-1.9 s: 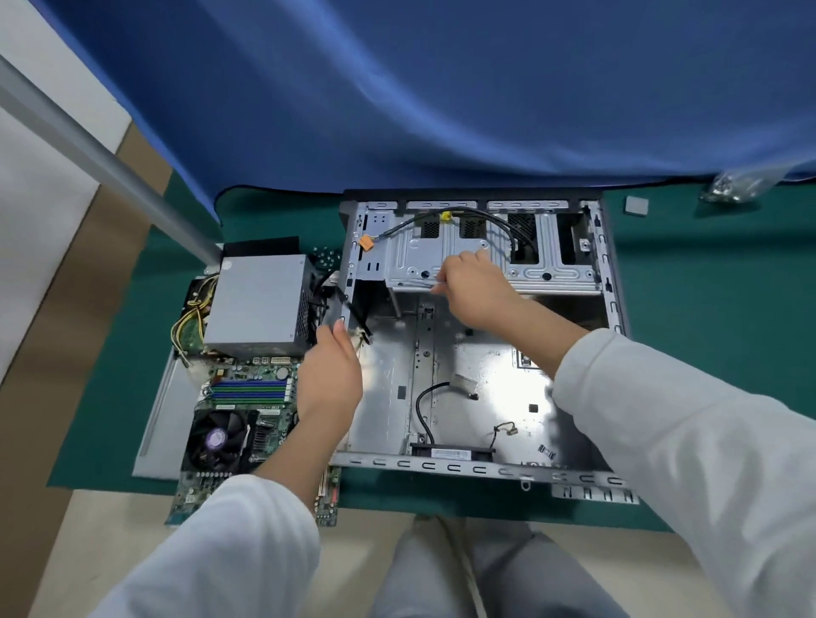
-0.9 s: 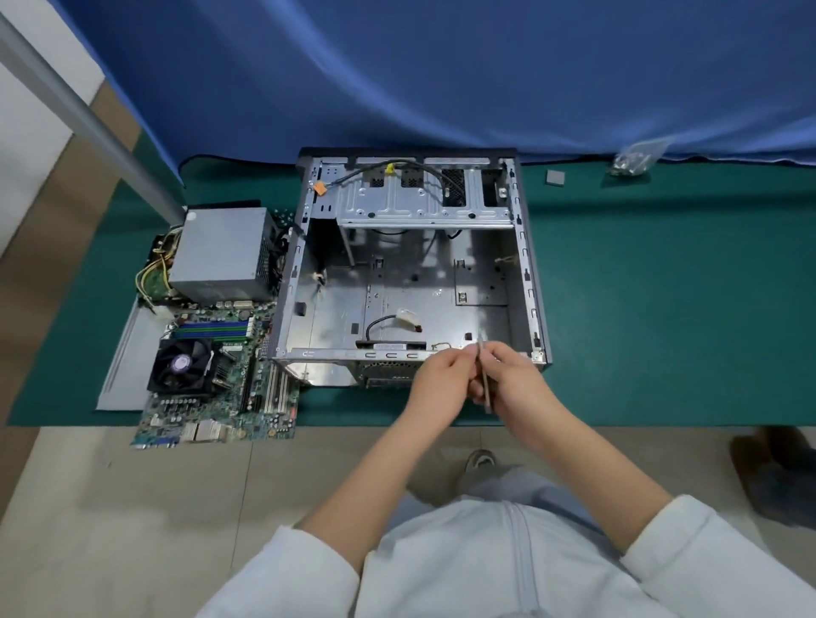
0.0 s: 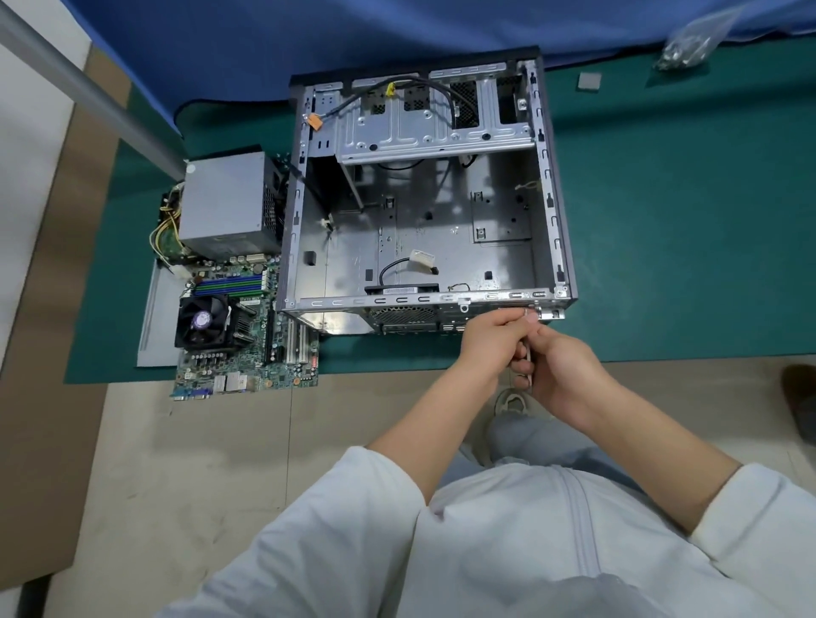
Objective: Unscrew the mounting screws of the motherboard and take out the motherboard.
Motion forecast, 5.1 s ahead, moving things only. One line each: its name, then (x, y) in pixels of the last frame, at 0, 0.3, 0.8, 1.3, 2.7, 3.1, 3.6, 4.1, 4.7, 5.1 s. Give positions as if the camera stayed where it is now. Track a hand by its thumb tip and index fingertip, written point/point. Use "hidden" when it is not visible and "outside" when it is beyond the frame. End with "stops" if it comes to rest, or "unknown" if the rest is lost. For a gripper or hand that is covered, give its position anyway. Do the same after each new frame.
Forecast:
right hand: (525, 327)/(504, 327) (529, 333)/(508, 323) (532, 331)/(518, 331) (529, 334)/(517, 332) (518, 354)/(524, 352) (527, 357)/(517, 353) (527, 345)/(517, 341) (521, 345)/(516, 349) (520, 351)/(527, 349) (526, 348)/(513, 352)

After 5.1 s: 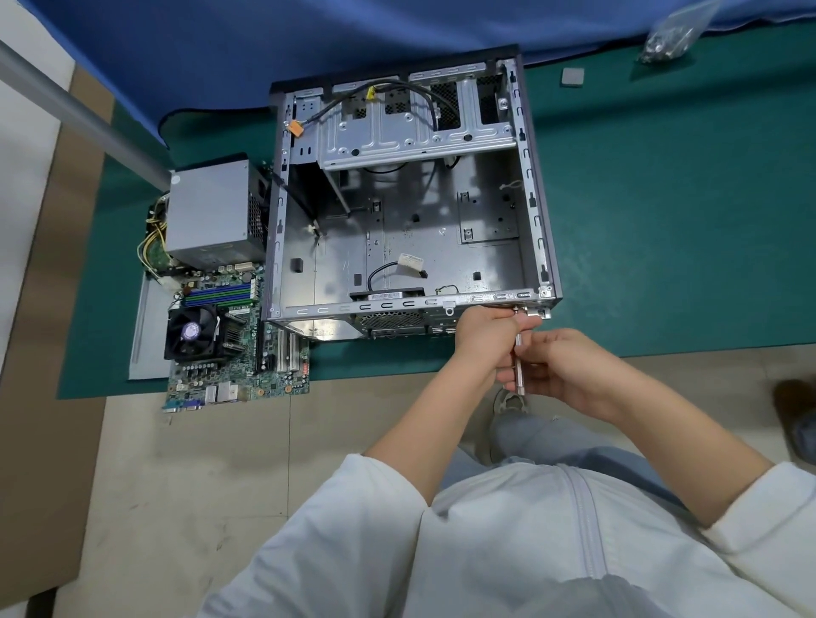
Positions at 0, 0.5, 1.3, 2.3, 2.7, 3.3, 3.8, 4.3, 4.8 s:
silver screwdriver: (519, 363) (519, 360) (526, 353) (295, 176) (250, 167) (327, 107) stops
small screw: hidden hidden hidden (264, 188) (239, 182) (242, 151) hidden hidden hidden
left hand: (526, 317)/(535, 320) (526, 312)/(530, 320) (516, 313)/(526, 316) (268, 194)/(278, 189) (236, 190)/(240, 180) (240, 152)/(242, 150) (273, 165)/(272, 167) (269, 171)/(270, 168) (266, 157)/(271, 156)
right hand: (512, 350)/(499, 354) (495, 356)/(503, 352) (510, 361)/(529, 348) (267, 195)/(258, 185) (231, 180)/(221, 175) (315, 106)/(326, 111) stops

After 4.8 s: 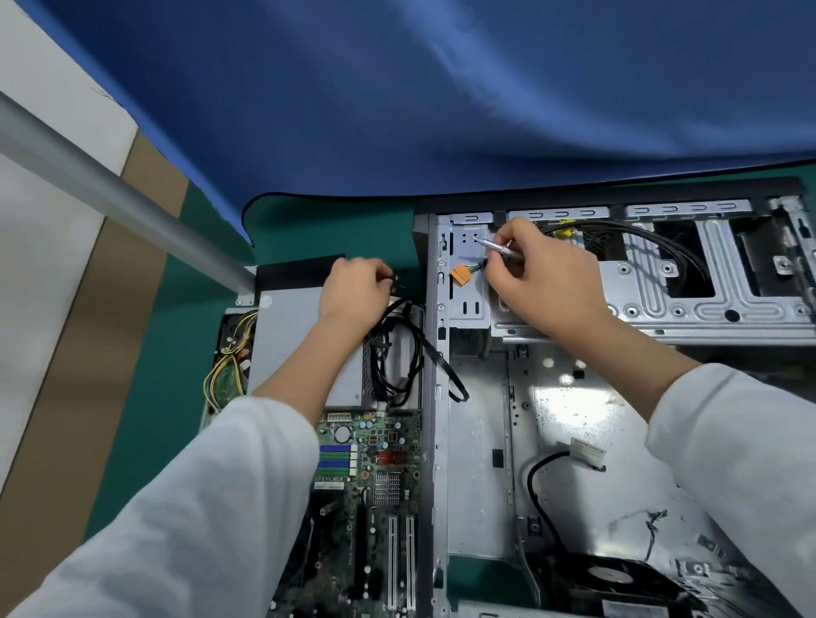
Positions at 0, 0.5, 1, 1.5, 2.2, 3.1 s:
silver screwdriver: (501, 250) (553, 316) (572, 329) (576, 327) hidden hidden
left hand: (383, 277)/(387, 272) (440, 370)/(437, 348) (437, 377)/(419, 351) (440, 379)/(423, 358) outside outside/(777, 611)
right hand: (491, 251)/(499, 251) (553, 319)/(548, 313) (574, 330)/(563, 322) (573, 328)/(561, 316) outside outside

